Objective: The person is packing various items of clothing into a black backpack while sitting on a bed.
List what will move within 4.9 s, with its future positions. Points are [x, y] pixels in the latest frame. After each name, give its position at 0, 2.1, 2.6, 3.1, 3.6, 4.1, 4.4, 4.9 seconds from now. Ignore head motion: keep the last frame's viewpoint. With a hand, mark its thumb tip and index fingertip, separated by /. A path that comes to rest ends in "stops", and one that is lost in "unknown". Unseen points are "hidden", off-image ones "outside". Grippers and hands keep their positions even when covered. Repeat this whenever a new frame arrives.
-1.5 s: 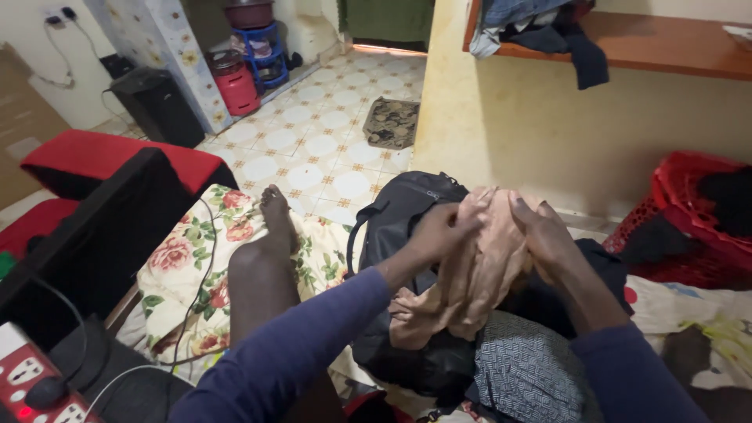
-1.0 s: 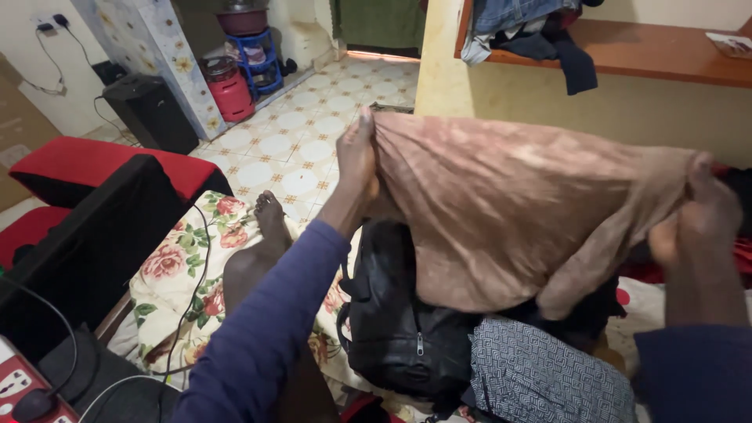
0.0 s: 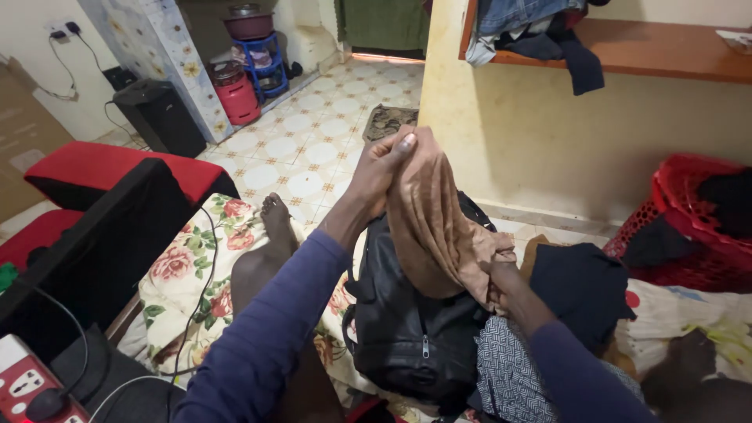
peach tie-dye garment: [437, 223] [575, 221] [573, 219] [559, 237] [524, 253] [468, 288] [472, 287] [457, 261]
left hand: [411, 137]/[424, 139] [391, 147]/[396, 150] [369, 122]/[367, 120] [370, 126]/[373, 120] [382, 151]/[385, 146] [475, 199]/[479, 192] [477, 204]/[482, 194] [441, 161]/[451, 153]
right hand: [481, 261]/[480, 264] outside unknown

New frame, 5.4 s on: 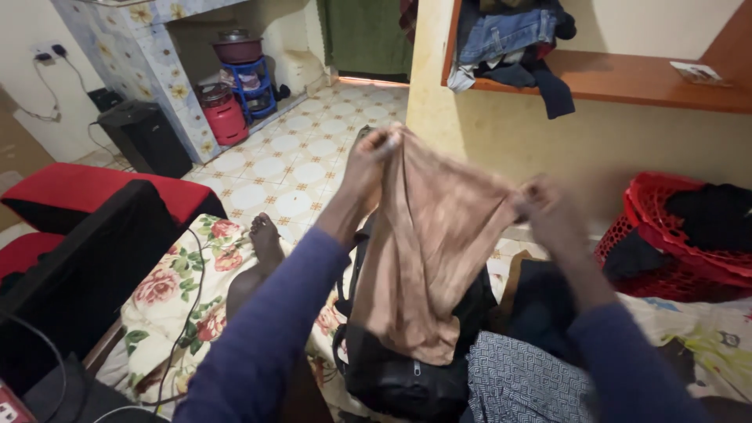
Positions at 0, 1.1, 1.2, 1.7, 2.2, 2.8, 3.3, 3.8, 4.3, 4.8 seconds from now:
peach tie-dye garment: [429, 241] [442, 292] [441, 283] [431, 287] [430, 278] [431, 266] [449, 264] [465, 256] [461, 229] [483, 250]
left hand: [396, 135]/[402, 129] [388, 248]/[390, 249] [391, 236]/[391, 238] [406, 262]/[413, 230] [409, 315]/[428, 283] [422, 294]/[424, 269] [423, 225]/[420, 222] [431, 226]/[434, 235] [430, 224]/[450, 222] [437, 240]/[462, 233]
right hand: [512, 198]/[511, 196] [503, 274]/[503, 274] [499, 255]/[500, 256] [459, 280]/[463, 260] [442, 331]/[444, 293] [474, 275]/[469, 265] [471, 256]/[478, 233] [495, 251]/[498, 237] [474, 274]/[470, 247] [520, 249]/[494, 252]

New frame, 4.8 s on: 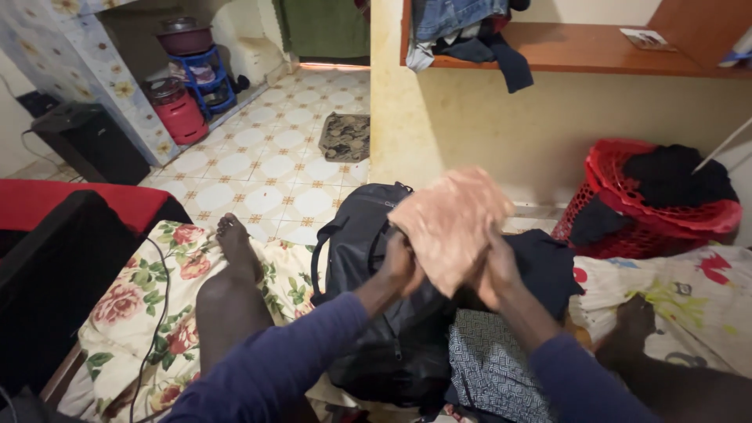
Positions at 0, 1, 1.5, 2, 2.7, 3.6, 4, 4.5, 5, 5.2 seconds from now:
peach tie-dye garment: [452, 226] [542, 282] [539, 273] [536, 277] [527, 273] stops
dark grey jeans: hidden hidden hidden hidden [397, 271] [389, 264] [384, 254] [385, 231] [439, 220] [442, 210]
left hand: [407, 221]/[431, 210] [479, 287]/[473, 238] [480, 290]/[473, 242] [461, 296]/[448, 245] [398, 303]/[394, 277] [379, 288]/[367, 284] [375, 289]/[365, 284] [365, 261]/[359, 255] [388, 219]/[382, 213] [401, 225]/[383, 177]
right hand: [487, 221]/[464, 226] [550, 259]/[587, 254] [513, 290]/[537, 258] [509, 294]/[535, 260] [417, 292]/[419, 265] [393, 281]/[407, 251] [405, 262]/[407, 246] [408, 237]/[409, 229] [496, 187]/[496, 180] [515, 171]/[518, 157]

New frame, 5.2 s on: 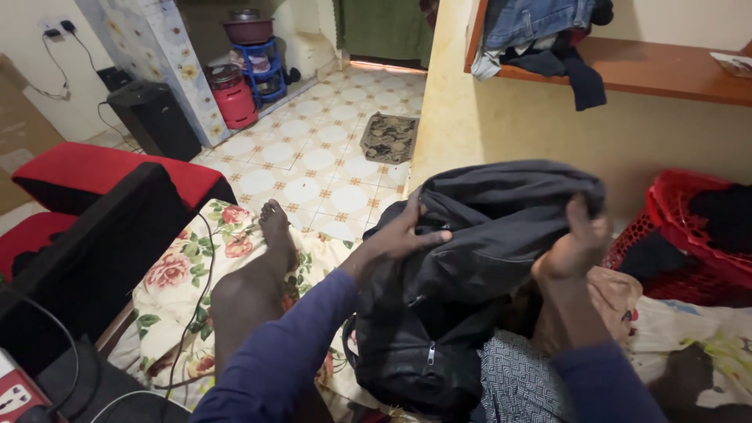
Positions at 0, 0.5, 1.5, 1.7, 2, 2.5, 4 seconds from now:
dark grey jeans: [493, 226] [498, 240] [456, 244] [456, 252] [471, 262] [465, 263] [496, 250]
left hand: [448, 236]/[432, 184] [462, 226]/[436, 175] [404, 150]/[421, 144] [412, 153]/[422, 145] [439, 164]/[436, 151] [446, 171]/[438, 162] [424, 171]/[459, 176]
right hand: [581, 194]/[586, 180] [613, 180]/[584, 156] [491, 265]/[494, 241] [484, 255]/[499, 233] [553, 218]/[590, 210] [545, 208]/[526, 223] [582, 185]/[558, 167]

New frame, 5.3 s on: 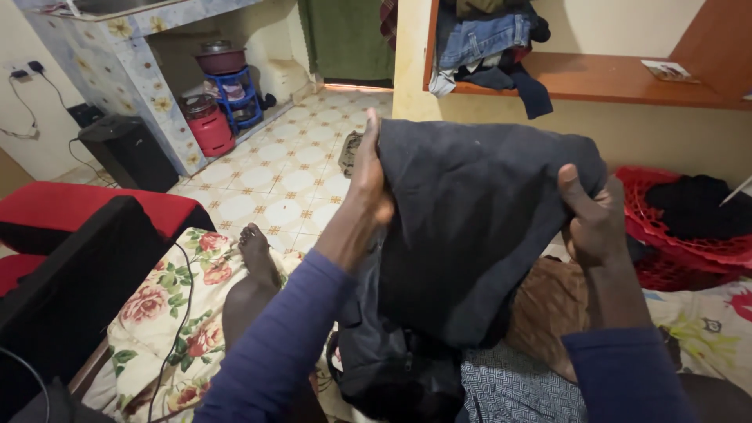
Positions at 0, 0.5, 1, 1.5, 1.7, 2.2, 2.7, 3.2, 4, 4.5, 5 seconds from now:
dark grey jeans: [468, 229] [458, 190] [443, 303] [436, 340] [433, 335] [437, 346] [435, 342] [427, 349] [429, 322] stops
left hand: [370, 112]/[421, 122] [429, 97]/[431, 93] [390, 285]/[368, 257] [383, 396]/[397, 363] [396, 409]/[406, 379] [441, 302]/[422, 284] [409, 300]/[405, 277] [440, 336]/[457, 311] [383, 334]/[389, 332] [402, 330]/[413, 315] [403, 300]/[382, 293]
right hand: [572, 169]/[555, 162] [558, 100]/[548, 83] [525, 308]/[521, 294] outside/[493, 338] outside/[452, 363] outside/[438, 403] outside/[443, 401] outside/[450, 422] [415, 269]/[417, 263] [418, 327]/[418, 294] [416, 328]/[422, 295]

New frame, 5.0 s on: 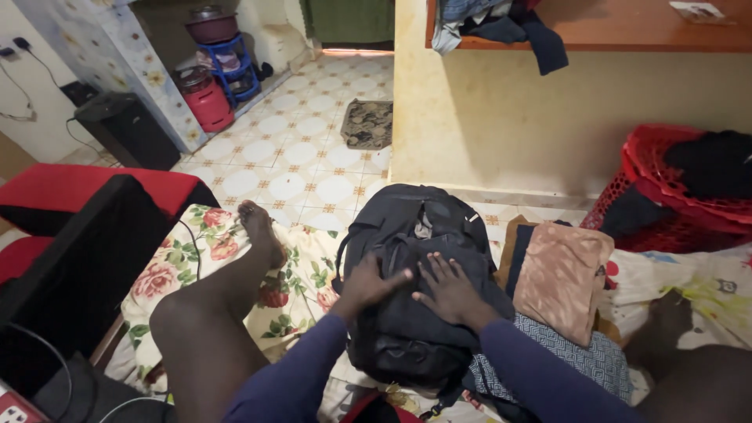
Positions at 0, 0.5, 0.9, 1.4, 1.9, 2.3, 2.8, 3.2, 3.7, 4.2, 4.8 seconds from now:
dark grey jeans: [432, 294] [432, 287] [430, 290] [444, 295] [480, 294] [529, 386] [528, 398] [530, 400] [522, 396] [481, 381] [481, 381]
left hand: [402, 270]/[380, 264] [402, 287]/[374, 261] [410, 274]/[373, 258] [418, 272]/[413, 261] [428, 264]/[437, 273] [491, 367]/[496, 362] [486, 383]/[454, 361] [487, 391]/[489, 376] [480, 395]/[478, 381] [441, 271]/[443, 247] [392, 289]/[407, 273]
right hand: [416, 297]/[421, 263] [418, 296]/[424, 263] [443, 276]/[472, 243] [459, 271]/[462, 274] [506, 256]/[494, 261] [583, 385]/[580, 362] outside/[573, 412] [525, 350]/[530, 348] [507, 339]/[506, 318] [457, 268]/[456, 250] [410, 289]/[405, 270]

